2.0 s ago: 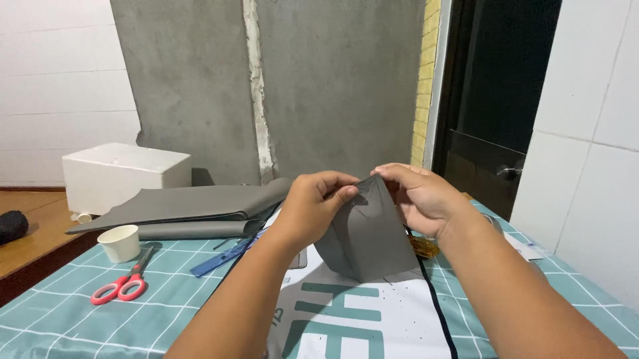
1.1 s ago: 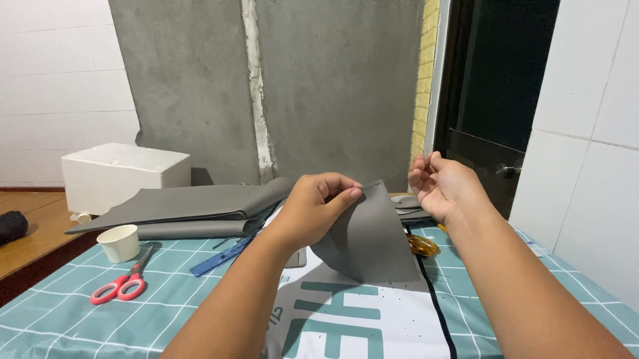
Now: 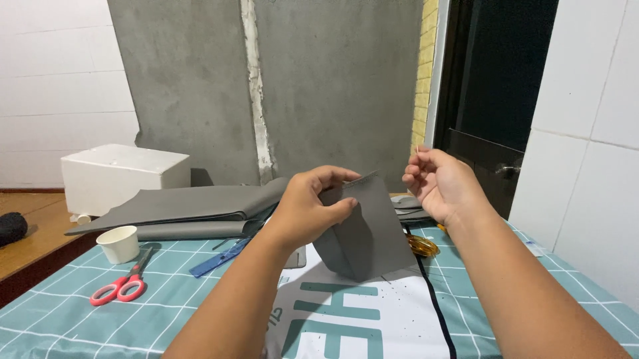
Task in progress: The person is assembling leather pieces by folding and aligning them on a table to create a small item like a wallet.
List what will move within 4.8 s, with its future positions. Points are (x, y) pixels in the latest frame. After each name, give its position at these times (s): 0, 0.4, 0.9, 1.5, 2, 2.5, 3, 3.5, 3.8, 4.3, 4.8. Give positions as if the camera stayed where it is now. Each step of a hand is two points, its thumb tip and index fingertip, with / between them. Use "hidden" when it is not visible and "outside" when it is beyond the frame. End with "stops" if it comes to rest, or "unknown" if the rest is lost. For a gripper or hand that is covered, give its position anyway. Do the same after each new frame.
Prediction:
folded gray leather pouch: (363, 231) (364, 232) (353, 225) (350, 218) (340, 174) (288, 145) (296, 139) (370, 178) (353, 206) (347, 231) (343, 235)
sewing needle with thread: (416, 149) (415, 146) hidden hidden hidden hidden hidden hidden (369, 162) hidden hidden
left hand: (352, 206)/(356, 181) (356, 205)/(359, 181) (341, 201)/(338, 165) (334, 186)/(334, 164) (295, 149)/(361, 188) (294, 156)/(312, 173) (318, 155)/(318, 167) (288, 153)/(239, 134) (336, 179)/(339, 156) (339, 183)/(342, 192) (321, 185)/(331, 193)
right hand: (420, 152)/(415, 153) (422, 149)/(425, 145) (441, 152)/(440, 144) (374, 185)/(373, 184) (375, 170)/(367, 159) (396, 169)/(379, 162) (366, 170)/(362, 172) (383, 164)/(382, 166) (368, 179)/(368, 182) (389, 163)/(367, 162) (375, 180)/(355, 169)

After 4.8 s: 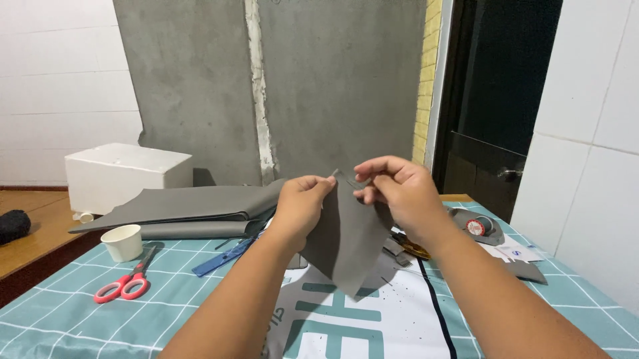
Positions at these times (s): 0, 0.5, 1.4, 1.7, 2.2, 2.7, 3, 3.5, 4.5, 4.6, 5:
folded gray leather pouch: (345, 235) (354, 240) (351, 247) (345, 251) (346, 252) (346, 254) (346, 254) (345, 244) (351, 232) (353, 230) (363, 212)
left hand: (325, 186)/(334, 194) (332, 182)/(336, 191) (351, 201)/(349, 207) (353, 199)/(349, 203) (351, 199)/(348, 202) (352, 201)/(347, 202) (352, 200)/(347, 201) (342, 194)/(341, 190) (348, 184)/(354, 180) (348, 184)/(354, 178) (352, 186)/(355, 171)
right hand: (378, 181)/(358, 170) (361, 192)/(344, 184) (373, 171)/(366, 160) (357, 188)/(354, 183) (351, 196)/(352, 190) (352, 197)/(352, 191) (353, 197)/(352, 191) (350, 194)/(349, 191) (355, 182)/(356, 186) (358, 182)/(358, 184) (364, 174)/(364, 175)

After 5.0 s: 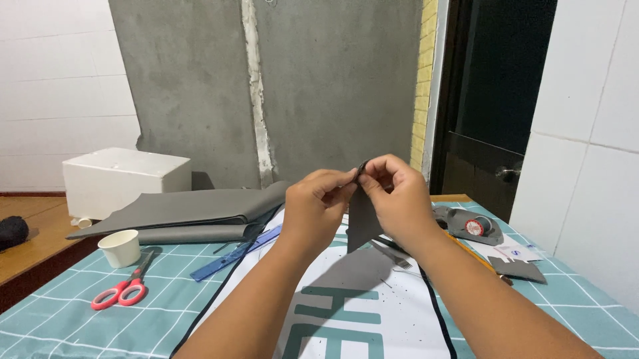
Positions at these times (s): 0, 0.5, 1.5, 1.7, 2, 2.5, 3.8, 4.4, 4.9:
folded gray leather pouch: (361, 214) (366, 179) (364, 217) (363, 232) (361, 237) (363, 243) (360, 257) (359, 269) (358, 265)
sewing needle with thread: hidden hidden (361, 167) (367, 166) (377, 164) (393, 162) (422, 152) stops
left hand: (349, 188)/(353, 173) (354, 182)/(360, 175) (346, 186)/(354, 179) (351, 185)/(359, 182) (354, 188)/(359, 185) (355, 191)/(361, 188) (370, 220)/(367, 209) (376, 231)/(376, 219) (375, 223)/(372, 213)
right hand: (361, 176)/(362, 178) (368, 168)/(368, 174) (370, 170)/(361, 182) (375, 167)/(366, 184) (376, 171)/(372, 174) (400, 151)/(394, 162) (428, 148)/(416, 154) stops

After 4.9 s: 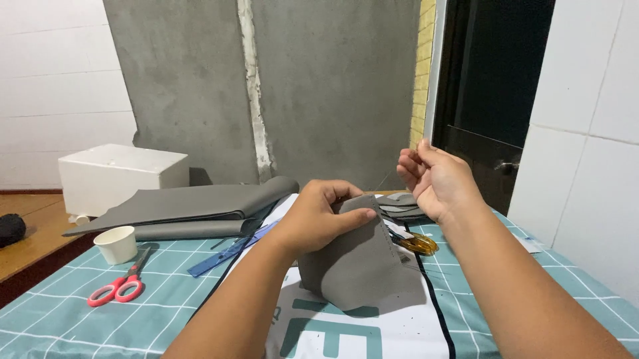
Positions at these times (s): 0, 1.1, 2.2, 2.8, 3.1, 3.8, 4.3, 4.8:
folded gray leather pouch: (356, 259) (354, 208) (354, 175) (345, 146) (344, 149) (348, 159) (347, 169) (351, 176)
left hand: (373, 217)/(371, 207) (339, 167)/(346, 168) (353, 188)/(359, 190) (344, 182)/(345, 177) (368, 194)/(326, 144) (313, 172)/(321, 174) (312, 188)/(317, 184) (310, 185)/(324, 184)
right hand: (427, 140)/(411, 148) (418, 133)/(407, 139) (365, 165)/(356, 183) (370, 160)/(375, 169) (376, 158)/(380, 163) (388, 159)/(387, 163) (391, 164)/(385, 166) (392, 166)/(392, 164)

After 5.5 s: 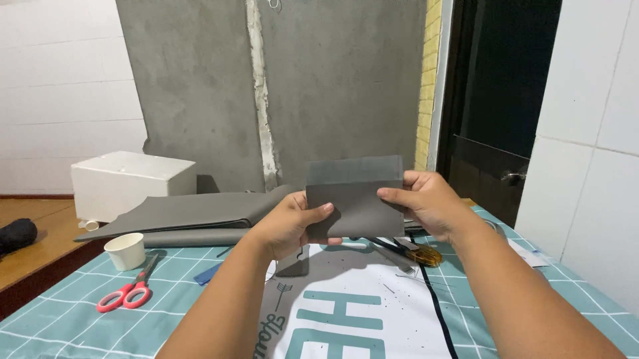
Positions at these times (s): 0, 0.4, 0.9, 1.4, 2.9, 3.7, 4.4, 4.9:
folded gray leather pouch: (354, 196) (333, 172) (323, 164) (330, 171) (364, 188) (277, 155) (241, 170) (284, 185)
left hand: (337, 207)/(346, 199) (315, 188)/(320, 186) (296, 170)/(309, 179) (305, 169)/(318, 180) (338, 218)/(348, 194) (267, 161)/(267, 161) (231, 165)/(228, 180) (255, 172)/(257, 179)
right hand: (375, 190)/(374, 183) (384, 176)/(379, 183) (382, 186)/(378, 185) (381, 176)/(374, 173) (389, 180)/(386, 178) (395, 161)/(389, 171) (369, 216)/(371, 221) (420, 203)/(428, 211)

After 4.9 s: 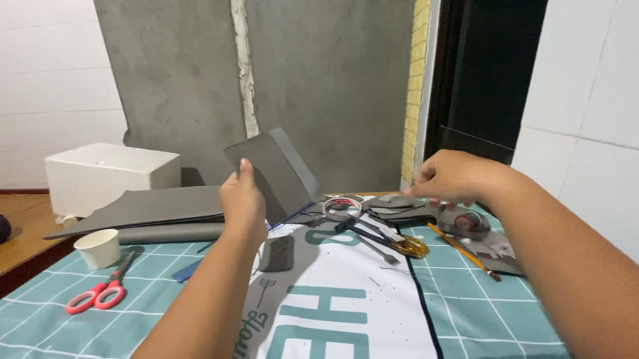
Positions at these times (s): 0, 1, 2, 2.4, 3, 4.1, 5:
folded gray leather pouch: (274, 177) (317, 239) (348, 238) stops
white paper card: (501, 246) (501, 246) (498, 232) (514, 232) (520, 236) (555, 204) (506, 160)
gray leather strip: hidden hidden hidden hidden hidden (497, 200) (365, 217)
left hand: (244, 164)/(246, 172) (308, 208)/(302, 202) (448, 223)/(456, 207) (475, 244)/(484, 229) (455, 227)/(466, 211) (468, 233)/(472, 230) (473, 237)/(468, 230)
right hand: (413, 194)/(421, 202) (423, 210)/(425, 211) (508, 245)/(513, 241) (498, 250)/(503, 234) (498, 246)/(497, 252) (574, 199)/(572, 200) (531, 163)/(530, 163)

